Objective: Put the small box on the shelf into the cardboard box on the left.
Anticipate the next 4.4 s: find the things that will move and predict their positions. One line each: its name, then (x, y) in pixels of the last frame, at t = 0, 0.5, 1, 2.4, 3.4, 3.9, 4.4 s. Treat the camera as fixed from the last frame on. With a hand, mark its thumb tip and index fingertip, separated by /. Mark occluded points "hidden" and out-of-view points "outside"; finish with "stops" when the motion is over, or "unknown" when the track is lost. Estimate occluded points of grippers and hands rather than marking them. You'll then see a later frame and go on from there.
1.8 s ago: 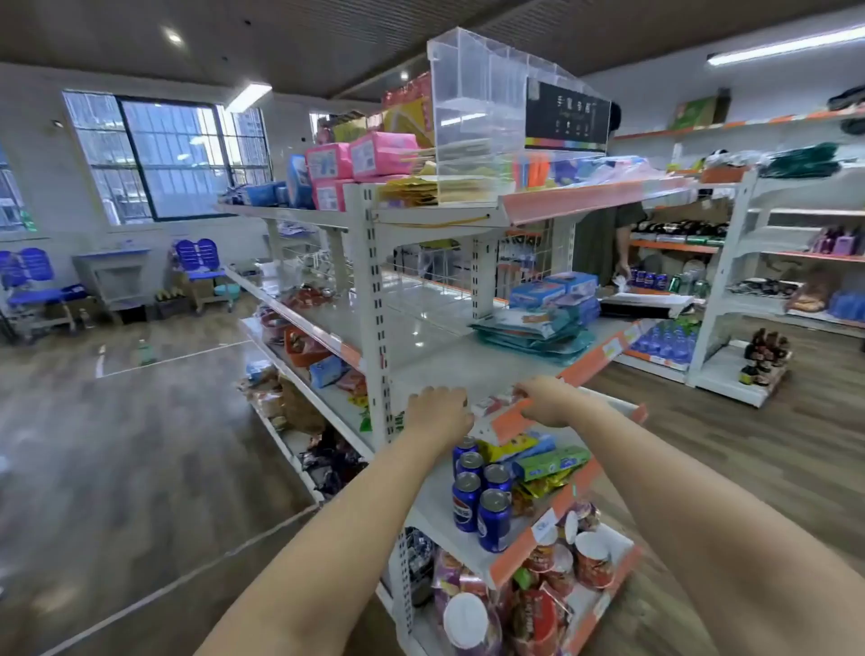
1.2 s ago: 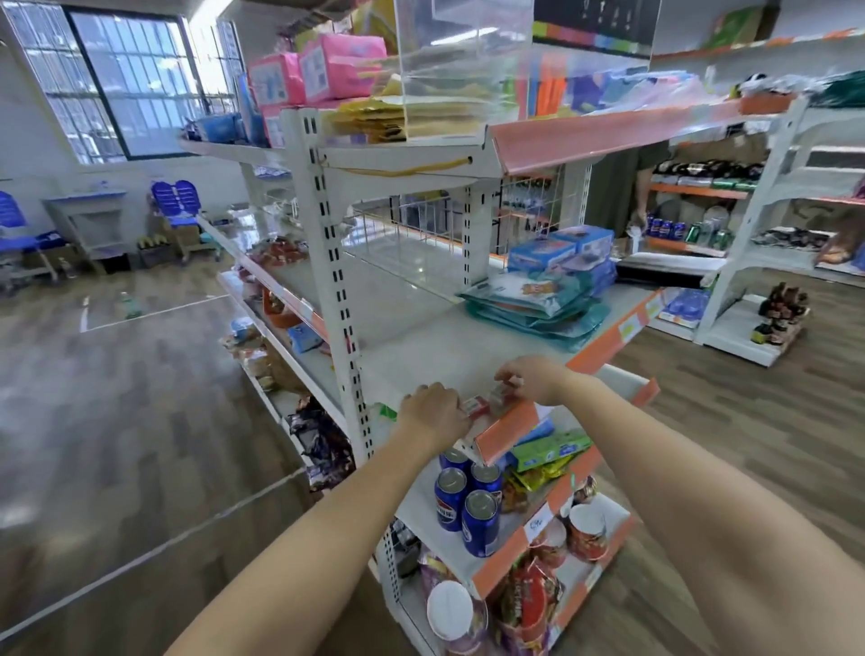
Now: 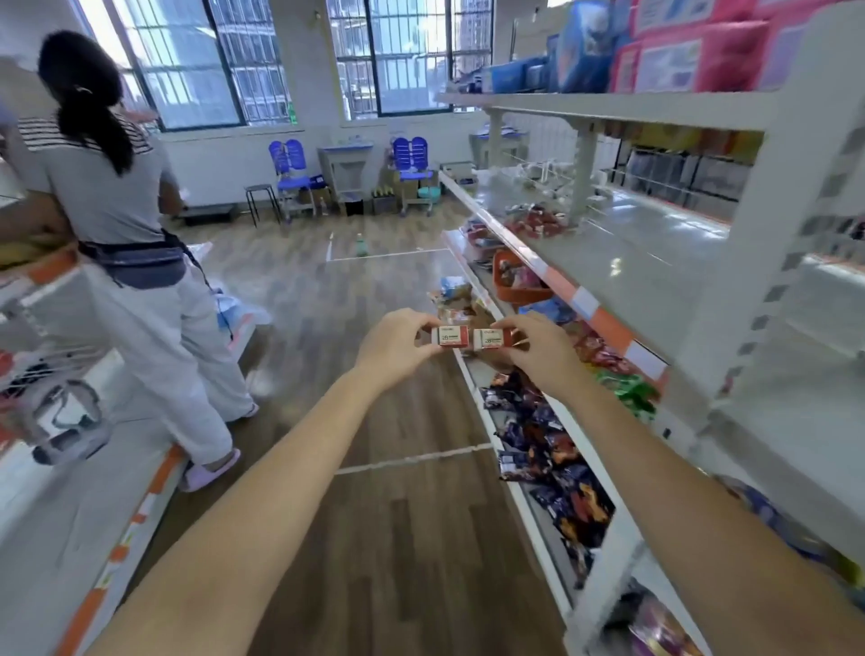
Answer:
small red-and-white eraser box: (450, 335) (409, 260) (402, 208) (412, 151) (446, 154) (452, 157) (454, 159)
small red-and-white eraser box: (492, 338) (442, 257) (425, 205) (425, 153) (455, 154) (455, 158) (449, 166)
left hand: (443, 344)/(441, 325) (406, 265)/(405, 255) (398, 211)/(398, 204) (410, 152)/(412, 149) (443, 156)/(446, 152) (448, 158)/(453, 155) (450, 160)/(455, 157)
right hand: (498, 349)/(495, 325) (444, 263)/(443, 248) (427, 208)/(425, 199) (422, 154)/(426, 150) (453, 155)/(456, 153) (452, 158)/(457, 157) (447, 164)/(452, 165)

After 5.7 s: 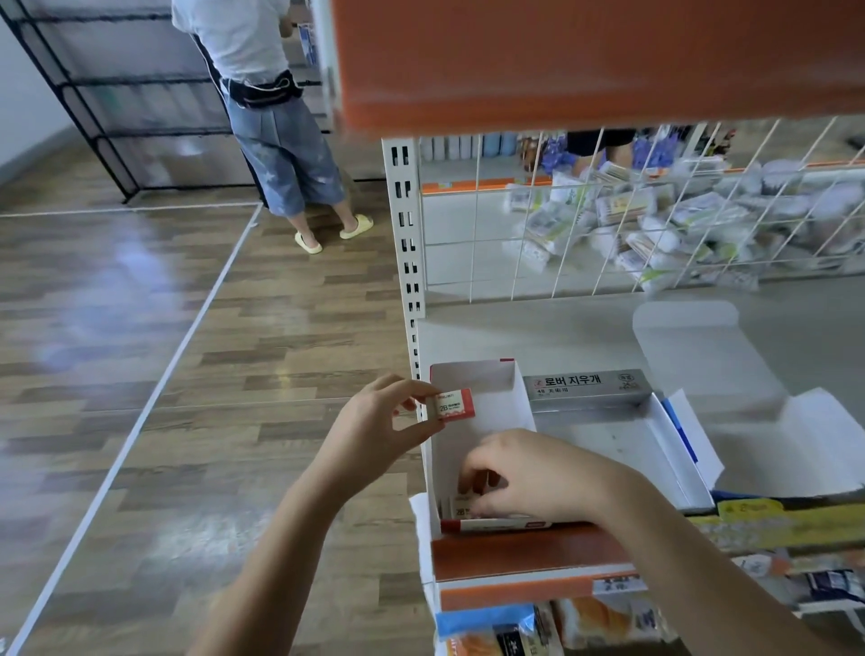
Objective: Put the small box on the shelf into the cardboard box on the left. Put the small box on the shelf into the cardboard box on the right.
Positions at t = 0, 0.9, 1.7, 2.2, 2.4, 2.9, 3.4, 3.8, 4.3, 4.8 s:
small red-and-white eraser box: (453, 404) (472, 462) (466, 477) stops
left hand: (440, 423)/(441, 390) (470, 464)/(477, 426) (460, 470)/(452, 458) (481, 458)/(494, 462) (476, 459)/(490, 464) (606, 394)/(604, 373) outside outside outside outside
right hand: (460, 497)/(449, 477) (524, 417)/(516, 407) (521, 420)/(544, 428) (537, 425)/(549, 439) (545, 428)/(551, 436) (617, 402)/(612, 385) outside outside outside outside

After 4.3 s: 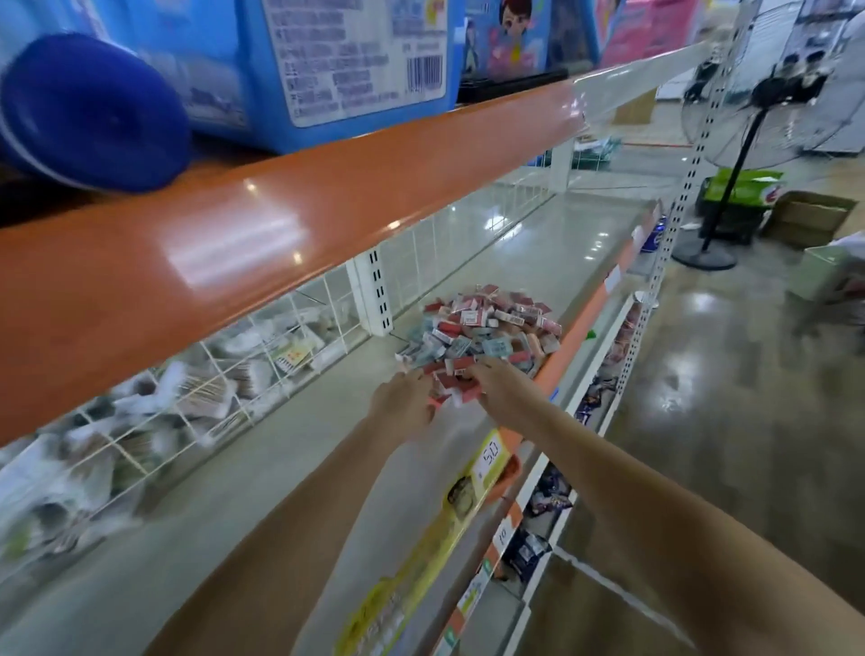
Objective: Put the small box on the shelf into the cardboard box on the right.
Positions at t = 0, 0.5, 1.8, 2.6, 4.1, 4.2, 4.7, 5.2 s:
small red-and-white eraser box: hidden (431, 394) outside hidden hidden hidden hidden hidden
small red-and-white eraser box: hidden (471, 396) (140, 648) hidden hidden hidden hidden hidden
left hand: (429, 400)/(425, 384) (432, 402)/(426, 382) outside unknown
right hand: (485, 386)/(470, 377) (474, 398)/(469, 394) outside/(144, 626) unknown

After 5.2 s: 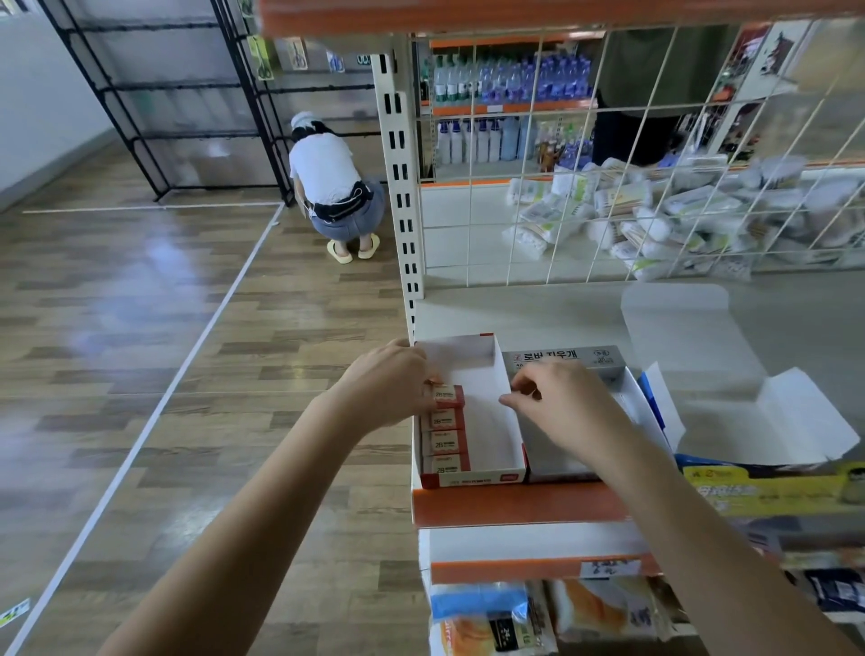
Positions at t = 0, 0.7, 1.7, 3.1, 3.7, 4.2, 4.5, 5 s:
small red-and-white eraser box: hidden hidden hidden outside outside outside (794, 286) (492, 322)
small red-and-white eraser box: hidden hidden hidden outside outside outside (848, 291) (557, 322)
left hand: (440, 392)/(430, 387) (445, 375)/(463, 383) outside outside outside outside (746, 261)/(763, 290) (469, 296)/(470, 327)
right hand: (497, 386)/(513, 383) (508, 388)/(513, 382) outside outside outside outside (842, 289)/(819, 281) (556, 317)/(542, 314)

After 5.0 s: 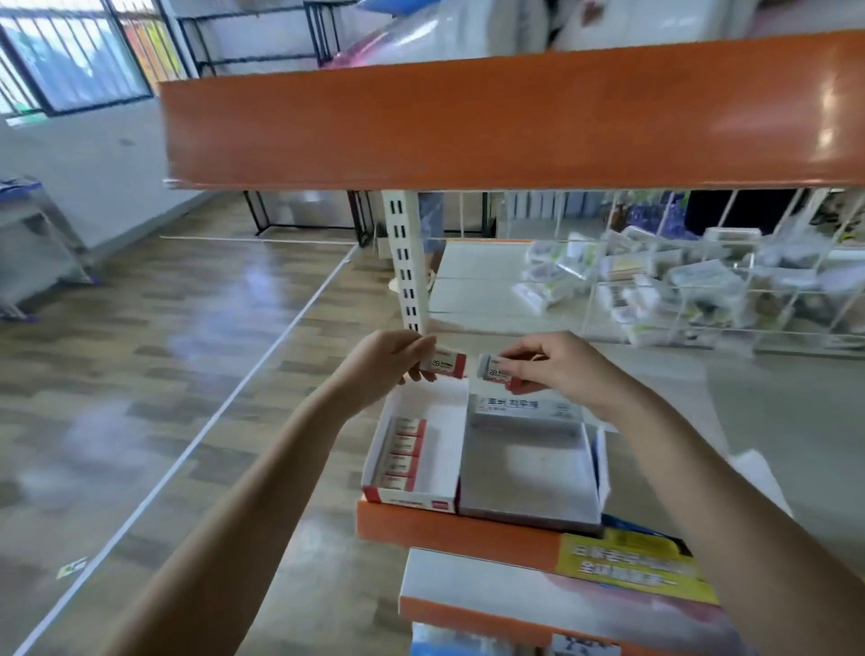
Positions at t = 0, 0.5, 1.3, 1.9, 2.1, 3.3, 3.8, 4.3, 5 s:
small red-and-white eraser box: (445, 363) (388, 378) (393, 378) (422, 392) (420, 391) (419, 395) stops
small red-and-white eraser box: (499, 369) (423, 398) (413, 408) stops
left hand: (430, 338)/(431, 366) (375, 360)/(382, 377) (379, 361)/(385, 375) (419, 375)/(418, 375) (418, 374)/(422, 372) (423, 373)/(440, 378) (446, 368)/(455, 363) (811, 394)/(798, 370) outside
right hand: (499, 365)/(492, 362) (420, 391)/(420, 388) (419, 400)/(412, 397) (460, 366)/(455, 359) (458, 372)/(453, 367) (462, 372)/(454, 369) (479, 356)/(472, 340) (848, 421)/(837, 386) outside

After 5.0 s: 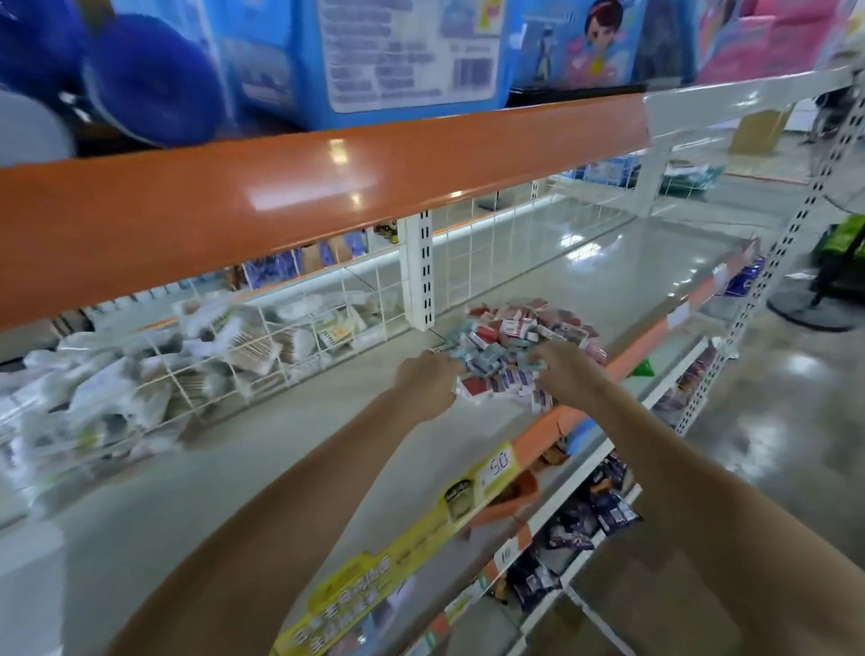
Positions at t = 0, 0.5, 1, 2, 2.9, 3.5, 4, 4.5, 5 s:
small red-and-white eraser box: hidden (473, 384) (468, 386) (177, 470) outside outside outside outside outside
small light-blue eraser box: hidden (531, 362) (536, 366) (233, 453) outside outside outside outside outside
left hand: (449, 385)/(461, 366) (462, 382)/(474, 370) (463, 386)/(470, 376) (152, 469)/(161, 465) outside outside outside outside outside
right hand: (544, 373)/(529, 355) (534, 370)/(526, 348) (531, 368)/(526, 356) (234, 447)/(225, 445) outside outside outside outside outside

